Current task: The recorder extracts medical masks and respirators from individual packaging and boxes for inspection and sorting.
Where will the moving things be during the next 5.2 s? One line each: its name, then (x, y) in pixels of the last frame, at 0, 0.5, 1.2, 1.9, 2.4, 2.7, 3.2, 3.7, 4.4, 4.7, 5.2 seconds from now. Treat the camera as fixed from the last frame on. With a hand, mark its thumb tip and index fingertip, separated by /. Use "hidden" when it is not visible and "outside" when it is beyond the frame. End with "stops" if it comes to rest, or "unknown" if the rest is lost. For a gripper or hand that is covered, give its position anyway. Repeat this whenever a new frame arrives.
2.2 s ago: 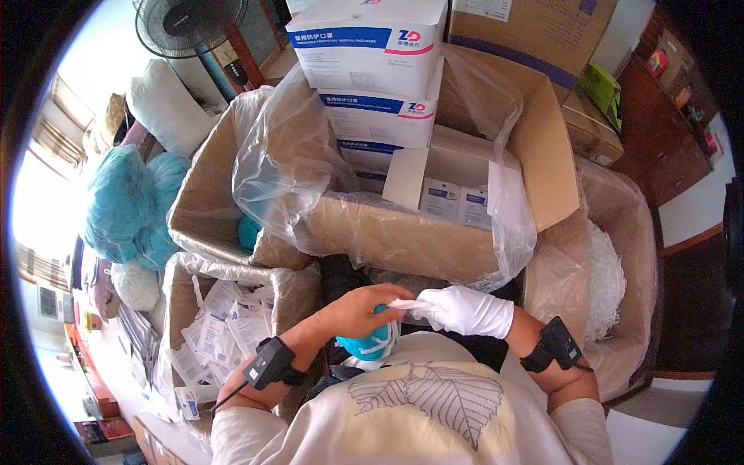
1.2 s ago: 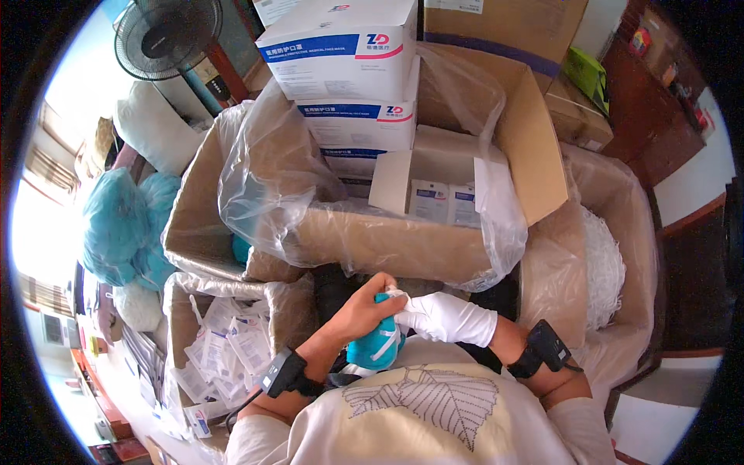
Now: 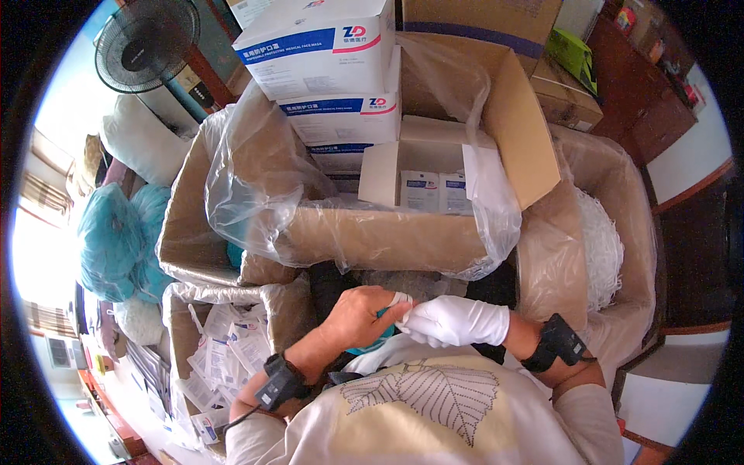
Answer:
teal folded respirator masks: (372, 338) (347, 338) (370, 315) (353, 339) (347, 359) (331, 379) (360, 360) (334, 380) (351, 361) (376, 370) (375, 375)
white elastic mask straps: (402, 305) (398, 325) (367, 269) (380, 284) (386, 314) (410, 359) (398, 310) (410, 351) (398, 320) (422, 367) (430, 364)
left hand: (403, 302)/(405, 305) (364, 313)/(358, 312) (370, 272)/(374, 267) (384, 300)/(383, 300) (388, 336)/(387, 332) (393, 365)/(390, 365) (399, 325)/(400, 329) (390, 361)/(388, 361) (395, 341)/(391, 338) (395, 376)/(393, 374) (400, 378)/(395, 375)
right hand: (409, 326)/(410, 336) (466, 339)/(473, 342) (374, 280)/(378, 291) (391, 302)/(398, 300) (409, 330)/(422, 337) (448, 356)/(452, 362) (411, 298)/(410, 316) (442, 339)/(445, 340) (416, 343)/(424, 356) (471, 364)/(478, 372) (513, 343)/(517, 355)

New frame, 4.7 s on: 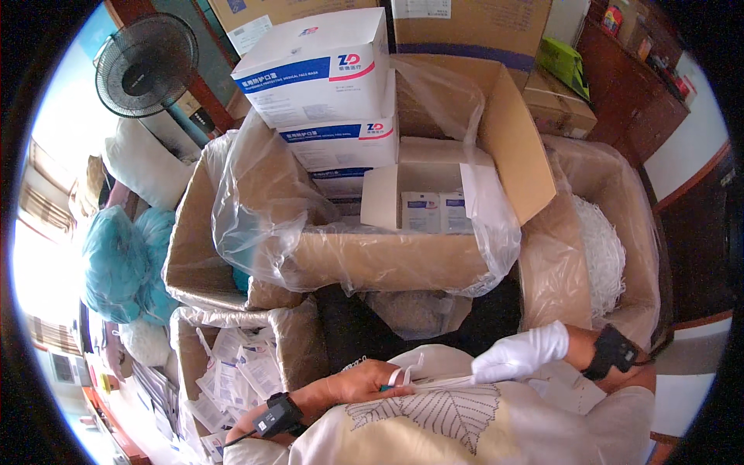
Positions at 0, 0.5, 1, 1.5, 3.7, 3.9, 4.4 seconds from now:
teal folded respirator masks: (385, 387) (384, 393) (377, 397) (362, 323) (332, 235) (357, 255) (366, 256)
white elastic mask straps: (430, 382) (438, 379) (414, 386) (348, 273) (404, 203) (392, 208) (396, 254)
left hand: (404, 392)/(402, 390) (409, 394)/(404, 391) (406, 397)/(401, 394) (319, 273)/(343, 268) (321, 199)/(339, 211) (357, 217)/(373, 227) (356, 239)/(353, 208)
right hand: (477, 377)/(485, 384) (518, 355)/(523, 365) (537, 315)/(536, 316) (433, 300)/(434, 295) (426, 232)/(419, 184) (379, 268)/(373, 181) (386, 254)/(386, 242)

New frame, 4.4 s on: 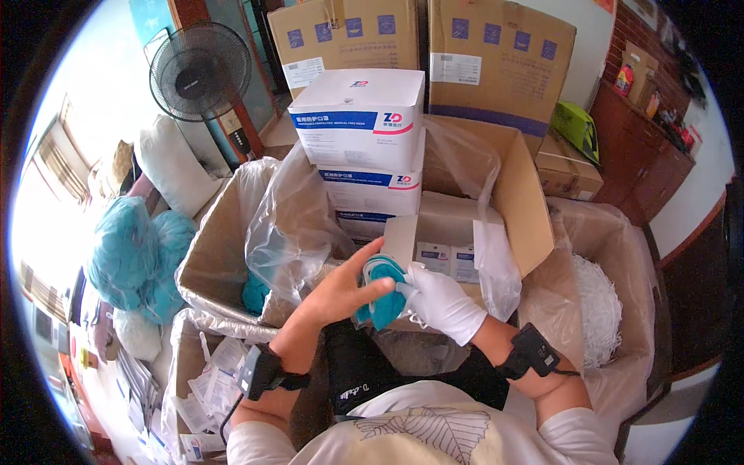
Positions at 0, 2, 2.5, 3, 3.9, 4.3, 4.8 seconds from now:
teal folded respirator masks: (382, 291) (279, 275) (236, 288) hidden hidden hidden hidden
white elastic mask straps: (410, 291) (455, 356) (443, 304) (388, 272) hidden hidden hidden
white and blue mask pouches: (432, 258) (432, 258) (432, 258) (432, 258) (432, 258) (433, 278) (451, 272)
left hand: (382, 269)/(381, 245) (262, 271)/(268, 272) (211, 240)/(203, 236) (382, 266)/(383, 252) (429, 257)/(429, 260) (433, 277)/(416, 270) (452, 266)/(443, 269)
right hand: (402, 289)/(404, 279) (479, 312)/(472, 337) (462, 273)/(451, 291) (473, 295)/(443, 296) (476, 326)/(461, 340) (471, 331)/(457, 344) (476, 320)/(463, 333)

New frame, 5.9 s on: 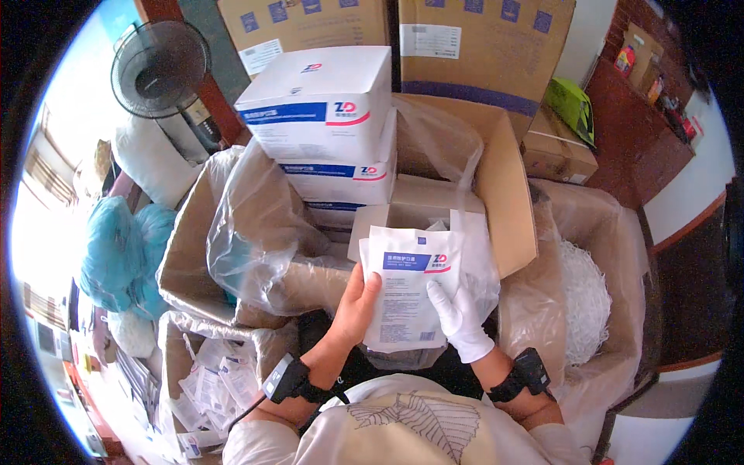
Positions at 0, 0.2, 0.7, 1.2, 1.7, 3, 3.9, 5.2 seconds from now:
white and blue mask pouches: (409, 288) (394, 308) (360, 370) (348, 395) (347, 327) (335, 318) (346, 347) hidden
teal respirator masks with white straps: hidden hidden hidden (369, 369) hidden (325, 306) (410, 328) (363, 318)
left hand: (375, 271)/(387, 265) (367, 288)/(374, 283) (371, 343)/(370, 332) (379, 343)/(378, 347) (323, 288)/(325, 285) (286, 293)/(289, 293) (282, 301)/(284, 301) (292, 325)/(299, 304)
right hand: (427, 287)/(429, 267) (412, 313)/(419, 283) (390, 350)/(401, 347) (376, 399)/(381, 394) (361, 327)/(372, 277) (354, 330)/(342, 323) (391, 275)/(380, 280) (384, 305)/(387, 299)

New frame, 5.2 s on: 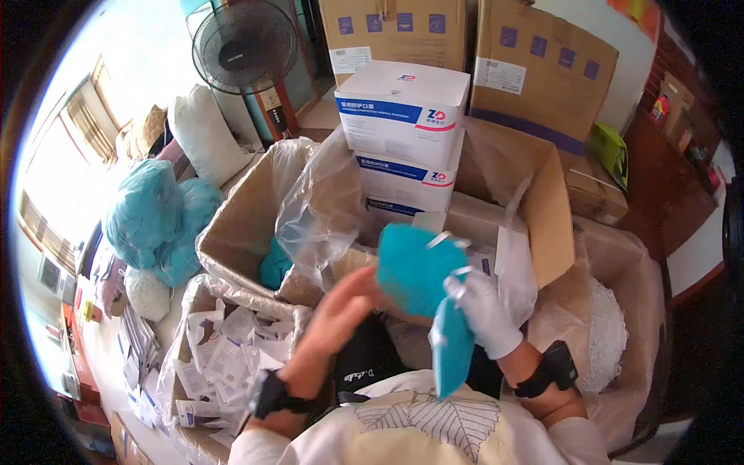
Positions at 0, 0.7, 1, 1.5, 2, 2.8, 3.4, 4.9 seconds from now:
teal respirator masks with white straps: (430, 291) (421, 281) (431, 285) (419, 288) (415, 316) (371, 300) (388, 282) (387, 359)
left hand: (359, 291)/(366, 275) (389, 261)/(401, 260) (398, 264)/(419, 264) (415, 276)/(419, 270) (464, 295)/(472, 274) (408, 214)/(414, 240) (424, 179)/(437, 214) (423, 328)/(422, 319)
right hand: (453, 278)/(453, 278) (501, 288)/(488, 287) (449, 293)/(441, 290) (464, 295)/(479, 264) (433, 309)/(429, 298) (455, 319)/(453, 326) (440, 313)/(417, 323) (445, 310)/(440, 311)

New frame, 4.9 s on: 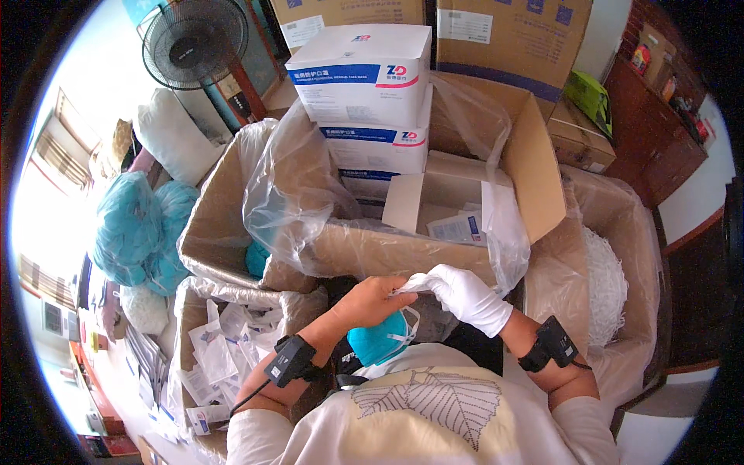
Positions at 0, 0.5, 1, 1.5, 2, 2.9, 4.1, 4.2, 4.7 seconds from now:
teal respirator masks with white straps: (379, 337) (376, 345) (375, 343) (368, 358) (354, 360) (353, 358) (356, 344) (360, 340) (398, 294)
left hand: (412, 300)/(410, 290) (411, 301)/(411, 302) (413, 306)/(412, 299) (414, 334)/(407, 331) (423, 381)/(410, 375) (401, 320)/(389, 328) (349, 281)/(368, 288) (352, 274)/(369, 277) (380, 250)/(369, 234)
right hand: (433, 278)/(428, 280) (421, 303)/(416, 315) (411, 316)/(408, 320) (422, 340)/(424, 350) (484, 380)/(485, 379) (502, 312)/(489, 318) (443, 308)/(444, 310) (433, 306)/(433, 304) (412, 271)/(392, 273)

